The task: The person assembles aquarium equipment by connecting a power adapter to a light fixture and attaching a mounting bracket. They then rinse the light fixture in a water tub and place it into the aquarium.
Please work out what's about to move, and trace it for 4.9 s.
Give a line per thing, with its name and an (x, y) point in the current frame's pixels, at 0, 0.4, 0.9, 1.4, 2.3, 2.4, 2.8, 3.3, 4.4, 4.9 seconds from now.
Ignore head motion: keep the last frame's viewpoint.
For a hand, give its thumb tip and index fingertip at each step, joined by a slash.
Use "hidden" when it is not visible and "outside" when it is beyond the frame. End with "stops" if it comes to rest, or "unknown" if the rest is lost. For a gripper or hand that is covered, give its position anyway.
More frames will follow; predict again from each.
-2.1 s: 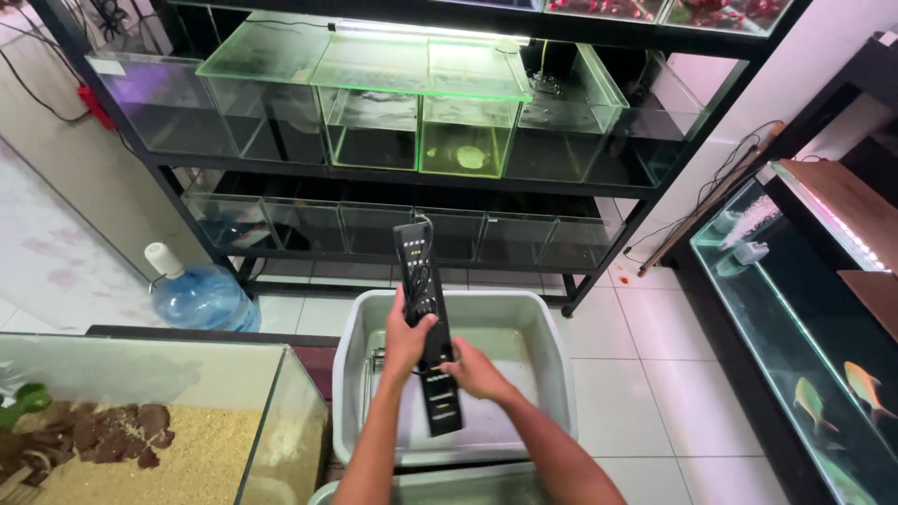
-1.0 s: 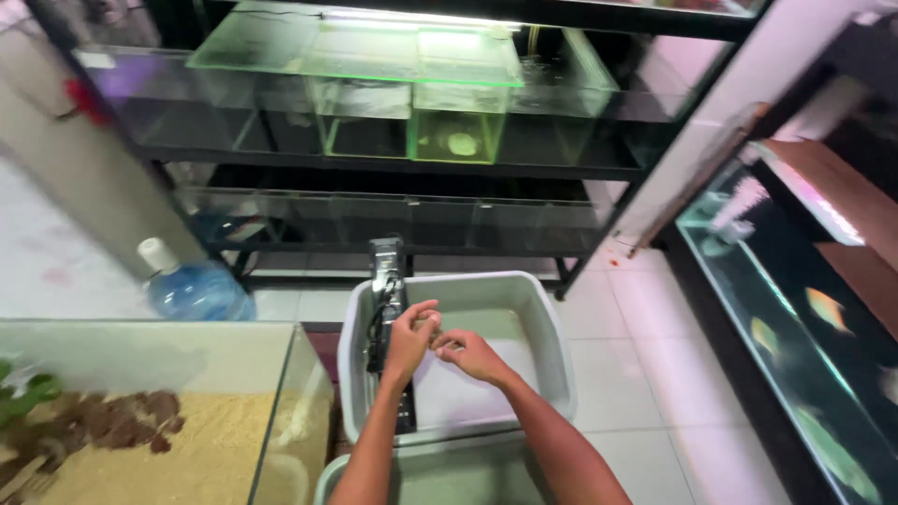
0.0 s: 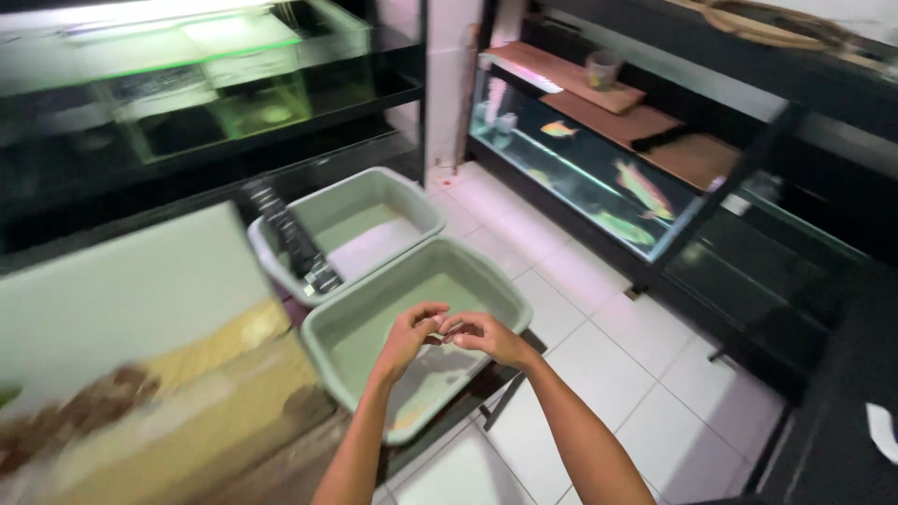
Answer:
left hand: (442, 318)/(448, 306) (298, 458)/(302, 434) outside outside outside outside outside outside outside outside
right hand: (451, 339)/(439, 331) (310, 489)/(294, 482) outside outside outside outside outside outside outside outside

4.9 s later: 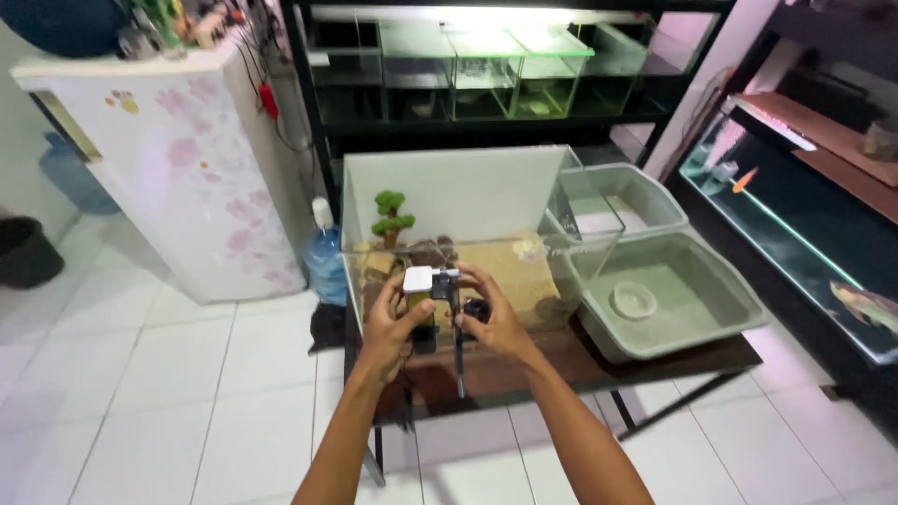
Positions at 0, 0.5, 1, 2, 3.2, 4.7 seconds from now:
dark filter housing with power cord: (422, 314) (434, 329) (450, 335) (432, 350) (425, 350) (401, 376)
white filter lid: (418, 279) (430, 296) (446, 307) (422, 325) (415, 321) (437, 368)
yellow filter sponge: (418, 302) (430, 317) (450, 324) (432, 335) (424, 331) (395, 354)
small black filter fitting: (477, 309) (488, 326) (498, 331) (504, 360) (501, 357) (497, 348)
U-shaped filter pipe with white ends: (445, 278) (458, 294) (469, 303) (445, 318) (437, 314) (418, 343)
straight dark intake tube: (459, 358) (473, 371) (480, 371) (467, 389) (469, 386) (440, 421)
small dark elbow pipe: hidden hidden (495, 344) (477, 349) (472, 343) (448, 379)
left hand: (434, 302)/(416, 272) (446, 320)/(428, 290) (465, 325)/(441, 301) (435, 334)/(422, 314) (426, 325)/(415, 310) (405, 358)/(388, 329)
right hand: (453, 316)/(462, 258) (463, 336)/(467, 298) (489, 334)/(484, 312) (493, 363)/(499, 344) (490, 378)/(500, 337) (445, 368)/(444, 366)

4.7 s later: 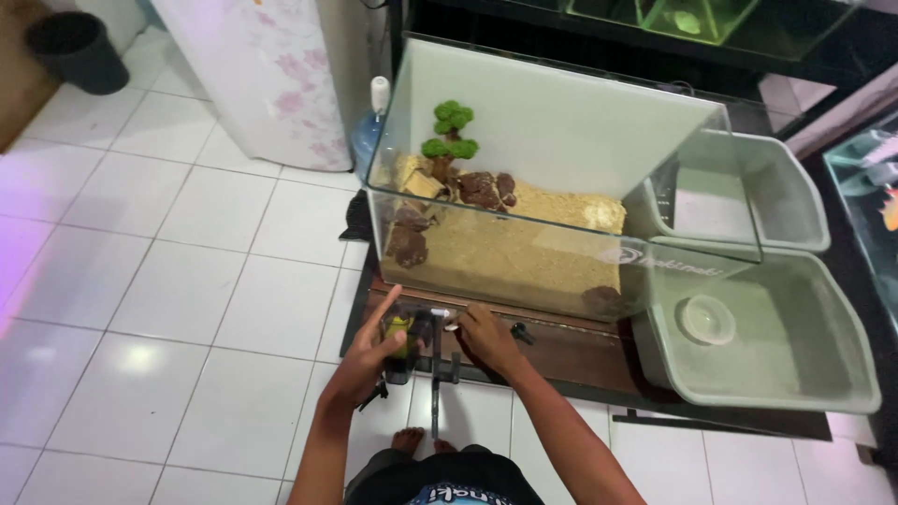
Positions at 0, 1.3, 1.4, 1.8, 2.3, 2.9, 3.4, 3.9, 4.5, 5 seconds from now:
dark filter housing with power cord: (403, 346) (441, 336) (442, 335) (452, 341) (407, 333) (404, 333) (420, 337) (423, 344) (398, 312) (385, 333)
yellow filter sponge: (398, 334) (438, 331) (438, 332) (451, 339) (486, 295) (491, 321) stops
U-shaped filter pipe with white ends: (432, 317) (473, 318) (473, 319) (453, 321) (430, 324) (427, 317) (444, 320) (453, 300) (482, 282) (493, 301)
straight dark intake tube: (435, 396) (476, 391) (475, 392) (461, 389) (425, 393) (435, 388) (448, 401) (456, 382) (473, 368) (487, 387)
small dark elbow pipe: (453, 370) hidden hidden (488, 374) (445, 375) (451, 367) hidden hidden hidden hidden
left hand: (411, 334)/(403, 287) (470, 343)/(454, 307) (469, 342)/(455, 309) (488, 349)/(469, 305) (432, 346)/(416, 310) (420, 331)/(406, 307) (445, 336)/(427, 307) (455, 341)/(431, 298) (422, 300)/(386, 285) (381, 287)/(368, 303)
right hand: (460, 326)/(460, 324) (481, 324)/(473, 307) (480, 324)/(473, 311) (451, 331)/(457, 325) (500, 293)/(504, 291) (482, 326)/(483, 311) (456, 323)/(449, 312) (472, 306)/(466, 293) (503, 289)/(497, 278) (516, 307)/(509, 297)

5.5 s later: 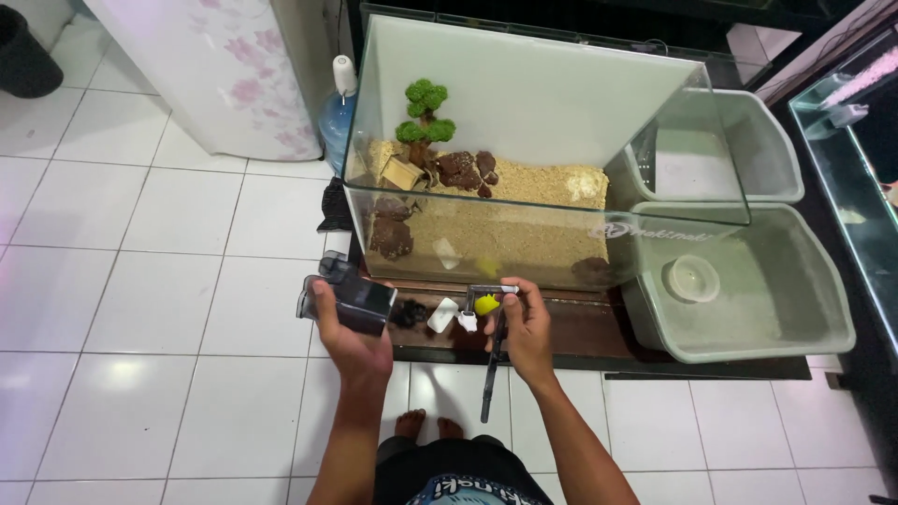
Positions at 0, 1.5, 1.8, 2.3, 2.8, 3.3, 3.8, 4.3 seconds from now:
dark filter housing with power cord: (351, 300) (383, 296) stops
U-shaped filter pipe with white ends: (487, 289) (481, 278) (466, 288) (451, 257) (458, 298) (468, 305) (474, 310) (476, 316)
straight dark intake tube: (491, 376) (478, 374) (494, 374) (505, 351) (528, 369) (511, 339) (516, 332) (526, 340)
small dark elbow pipe: hidden hidden hidden (507, 307) (516, 328) (518, 332) (527, 332) hidden
left hand: (313, 280)/(332, 271) (427, 307)/(410, 293) (464, 295)/(473, 297) (446, 267)/(458, 264) (489, 312)/(495, 306) (498, 333)/(501, 327) (494, 335)/(508, 290) (503, 348)/(491, 337)
right hand: (511, 294)/(504, 281) (497, 288)/(492, 272) (481, 296)/(487, 274) (490, 328)/(483, 303) (494, 347)/(490, 350) (493, 342)/(500, 355) (503, 337)/(513, 357) (516, 349)/(525, 366)

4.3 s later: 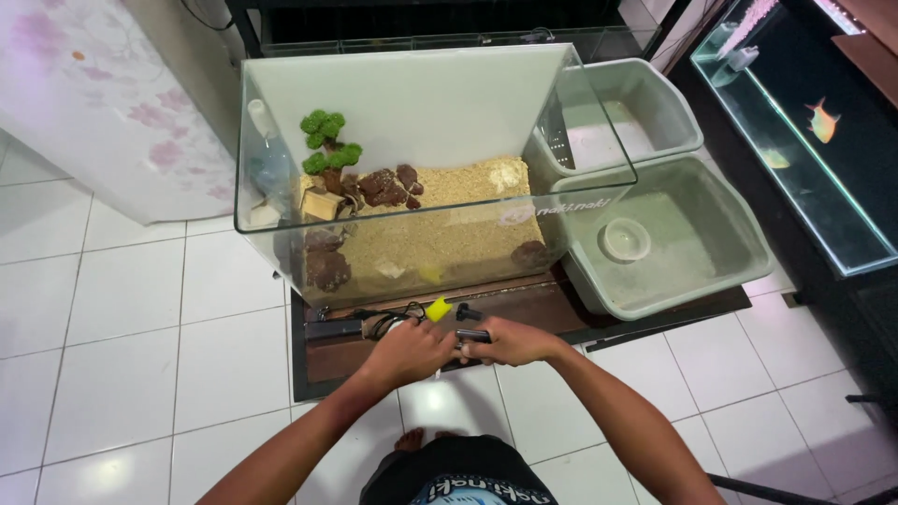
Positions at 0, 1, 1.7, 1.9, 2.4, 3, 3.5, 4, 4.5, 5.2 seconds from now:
U-shaped filter pipe with white ends: (415, 326) (424, 325) (422, 319) (428, 320) (423, 321) (390, 306) (437, 329) (447, 321) (446, 313) hidden
straight dark intake tube: (473, 337) (471, 330) (469, 328) (474, 323) (473, 323) (514, 321) (505, 303) (492, 308) (477, 310) (470, 352)
small dark elbow pipe: hidden hidden hidden hidden hidden (497, 306) (497, 308) (487, 313) (474, 314) hidden
left hand: (455, 350)/(443, 342) (456, 345)/(455, 327) (451, 332)/(452, 319) (455, 339)/(456, 323) (458, 339)/(457, 324) (417, 303)/(416, 299) (439, 328)/(436, 320) (446, 327)/(432, 318) (451, 333)/(441, 319) (458, 309)/(466, 309)
right hand: (462, 348)/(474, 362) (459, 341)/(470, 354) (457, 337)/(470, 341) (464, 337)/(472, 352) (463, 341)/(472, 353) (481, 321)/(492, 331) (497, 312)/(504, 289) (490, 323)/(494, 294) (471, 323)/(471, 289) (486, 306)/(476, 308)

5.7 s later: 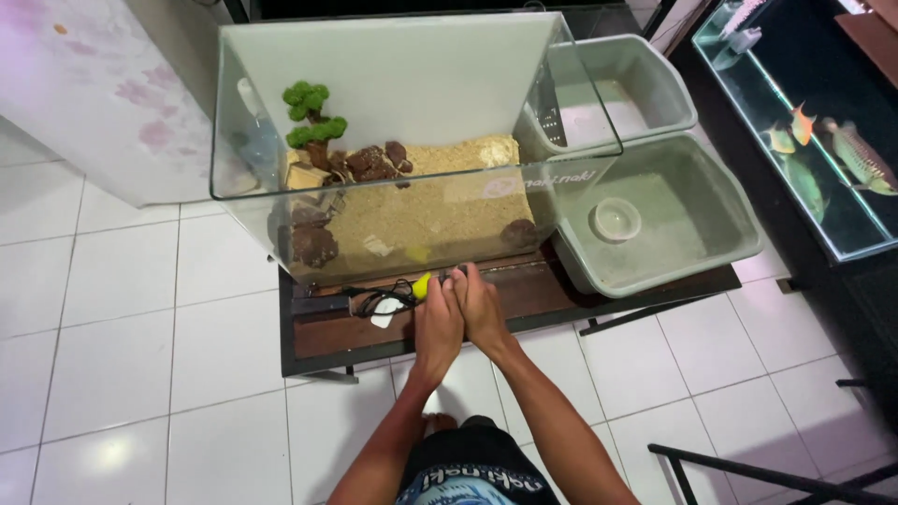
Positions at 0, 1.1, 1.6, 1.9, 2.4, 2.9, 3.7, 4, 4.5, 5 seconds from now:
straight dark intake tube: (446, 281) (458, 333) (432, 340) (440, 353) (473, 302) (495, 297) (487, 310) (485, 317) (477, 338) (477, 345)
left hand: (448, 282)/(450, 295) (430, 302)/(439, 295) (428, 351)/(434, 330) (448, 359)/(450, 365) (436, 329)/(432, 362) (472, 323)/(469, 309) (468, 330)/(469, 293) (486, 328)/(484, 293) (485, 350)/(461, 346) (487, 359)/(464, 354)
right hand: (456, 273)/(455, 277) (478, 295)/(486, 288) (444, 346)/(447, 339) (444, 364)/(453, 352) (470, 323)/(483, 318) (493, 304)/(495, 293) (496, 318)/(493, 300) (488, 323)/(486, 309) (483, 345)/(490, 347) (485, 354)/(492, 353)

